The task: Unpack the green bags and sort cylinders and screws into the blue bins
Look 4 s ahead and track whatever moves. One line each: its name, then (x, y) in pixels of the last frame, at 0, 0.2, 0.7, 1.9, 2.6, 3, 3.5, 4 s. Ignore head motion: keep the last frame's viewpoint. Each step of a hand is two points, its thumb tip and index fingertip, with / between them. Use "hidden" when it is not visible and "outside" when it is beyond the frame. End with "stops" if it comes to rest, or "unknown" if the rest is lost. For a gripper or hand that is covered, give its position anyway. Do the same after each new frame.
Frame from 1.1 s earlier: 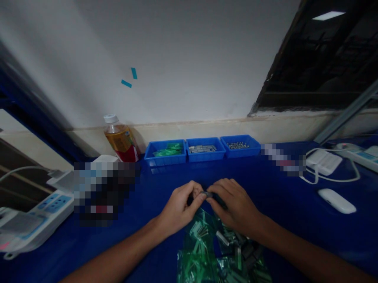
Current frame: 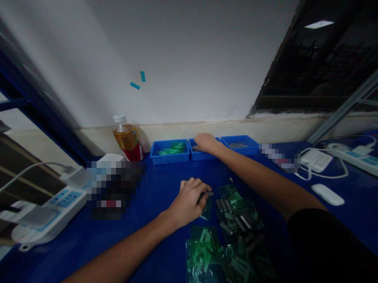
small metal cylinder: (210, 193) (209, 186) (212, 189) stops
left hand: (208, 195)/(213, 193) (205, 186)/(208, 187) (208, 186)/(209, 189) (209, 192)/(212, 189) (210, 193)/(212, 191) (209, 191)/(210, 187) stops
right hand: (195, 147)/(197, 143) (198, 145)/(201, 145) (214, 190)/(213, 189) (217, 191)/(213, 192) (217, 191)/(213, 191) (215, 193)/(213, 191) (215, 196)/(214, 190) (214, 194)/(213, 188)

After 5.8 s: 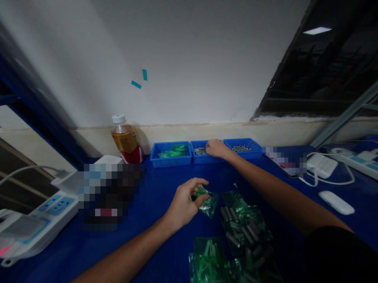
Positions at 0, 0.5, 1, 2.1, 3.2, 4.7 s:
small green bag of parts: (206, 200) (207, 195) (219, 195) (180, 148) hidden hidden
small green bag of parts: (233, 199) (233, 199) hidden hidden (225, 184) (180, 144)
left hand: (208, 197)/(208, 185) (208, 193)/(208, 190) (211, 204)/(219, 204) (175, 148)/(178, 146) (218, 176)/(221, 188) (176, 143)/(180, 140)
right hand: (209, 150)/(206, 150) (209, 149)/(203, 149) (222, 187)/(218, 188) (220, 198)/(214, 190) (238, 181)/(231, 182) (224, 196)/(217, 189)

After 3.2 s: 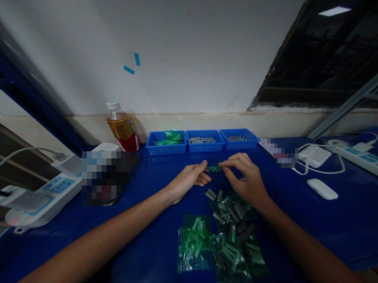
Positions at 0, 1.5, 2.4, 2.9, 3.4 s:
small green bag of parts: (214, 168) (175, 132) hidden hidden hidden
small green bag of parts: (196, 235) (196, 235) (197, 231) (214, 199) (209, 185)
left hand: (208, 162)/(212, 173) (172, 132)/(176, 129) (193, 146)/(190, 137) (203, 187)/(207, 188) (194, 203)/(209, 195)
right hand: (227, 166)/(220, 167) (212, 180)/(207, 174) (198, 246)/(189, 210) (215, 196)/(211, 198) (213, 186)/(208, 190)

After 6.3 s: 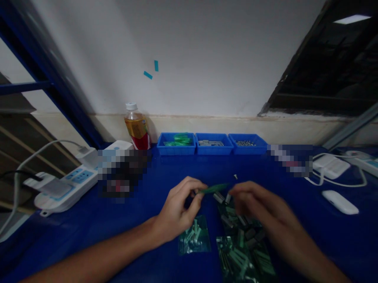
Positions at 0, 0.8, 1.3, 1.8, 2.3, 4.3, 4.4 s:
small green bag of parts: (213, 189) (192, 141) (179, 137) hidden hidden hidden hidden
small green bag of parts: (194, 237) (194, 237) (194, 237) (194, 237) (196, 196) (223, 172) (221, 177)
left hand: (201, 196)/(207, 192) (188, 143)/(188, 142) (174, 134)/(177, 136) (190, 145)/(191, 140) (195, 206)/(199, 190) unknown
right hand: (239, 205)/(230, 209) (220, 188)/(216, 173) (222, 186)/(218, 173) (224, 199)/(217, 186) (209, 196)/(204, 187) (229, 179)/(231, 183) (231, 185)/(231, 191)

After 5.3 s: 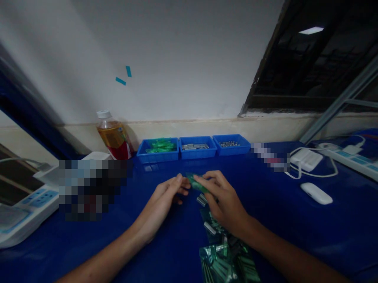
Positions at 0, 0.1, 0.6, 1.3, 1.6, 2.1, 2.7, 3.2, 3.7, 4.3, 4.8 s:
small green bag of parts: (197, 183) (194, 186) (159, 133) (162, 144) hidden hidden hidden hidden hidden hidden hidden
small silver screw: hidden hidden hidden hidden (220, 178) (203, 188) (200, 185) hidden hidden hidden hidden
small metal cylinder: hidden hidden hidden (201, 202) (201, 202) (201, 202) (201, 202) (201, 203) (198, 189) (201, 186) (199, 144)
left hand: (187, 182)/(193, 187) (191, 184)/(188, 192) (151, 130)/(156, 128) (153, 144)/(159, 143) (184, 163)/(185, 160) (201, 196)/(205, 191) (200, 189)/(198, 197) (195, 207)/(202, 203) (195, 184)/(195, 193) (198, 189)/(198, 191) (197, 200)/(202, 200)
right hand: (207, 190)/(193, 179) (206, 197)/(189, 181) (201, 200)/(193, 181) (213, 180)/(206, 170) (220, 181)/(219, 178) (202, 190)/(207, 184) (205, 185)/(205, 188) (225, 137)/(228, 140) (200, 204)/(199, 194) (201, 192)/(200, 187) (202, 144)/(202, 145)

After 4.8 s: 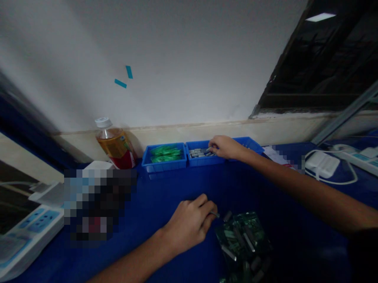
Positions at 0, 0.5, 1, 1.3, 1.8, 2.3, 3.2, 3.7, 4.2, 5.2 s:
small metal cylinder: (216, 215) (215, 213) (207, 195) (209, 200) (210, 198) (213, 152) hidden hidden hidden hidden
small metal cylinder: hidden hidden hidden hidden hidden hidden (214, 204) (212, 203) (210, 199) (216, 148)
left hand: (213, 216)/(217, 216) (213, 217)/(218, 211) (204, 191)/(204, 205) (206, 195)/(208, 204) (205, 198)/(206, 202) (231, 263)/(230, 217) (212, 209)/(213, 201) (208, 200)/(205, 212) (209, 202)/(208, 202) (210, 216)/(212, 216)
right hand: (212, 149)/(211, 150) (214, 152)/(210, 155) (210, 185)/(204, 180) (213, 202)/(212, 204) (211, 205)/(210, 202) (216, 154)/(217, 154) (215, 205)/(215, 207) (215, 208)/(212, 204) (214, 205)/(211, 200) (218, 151)/(214, 148)

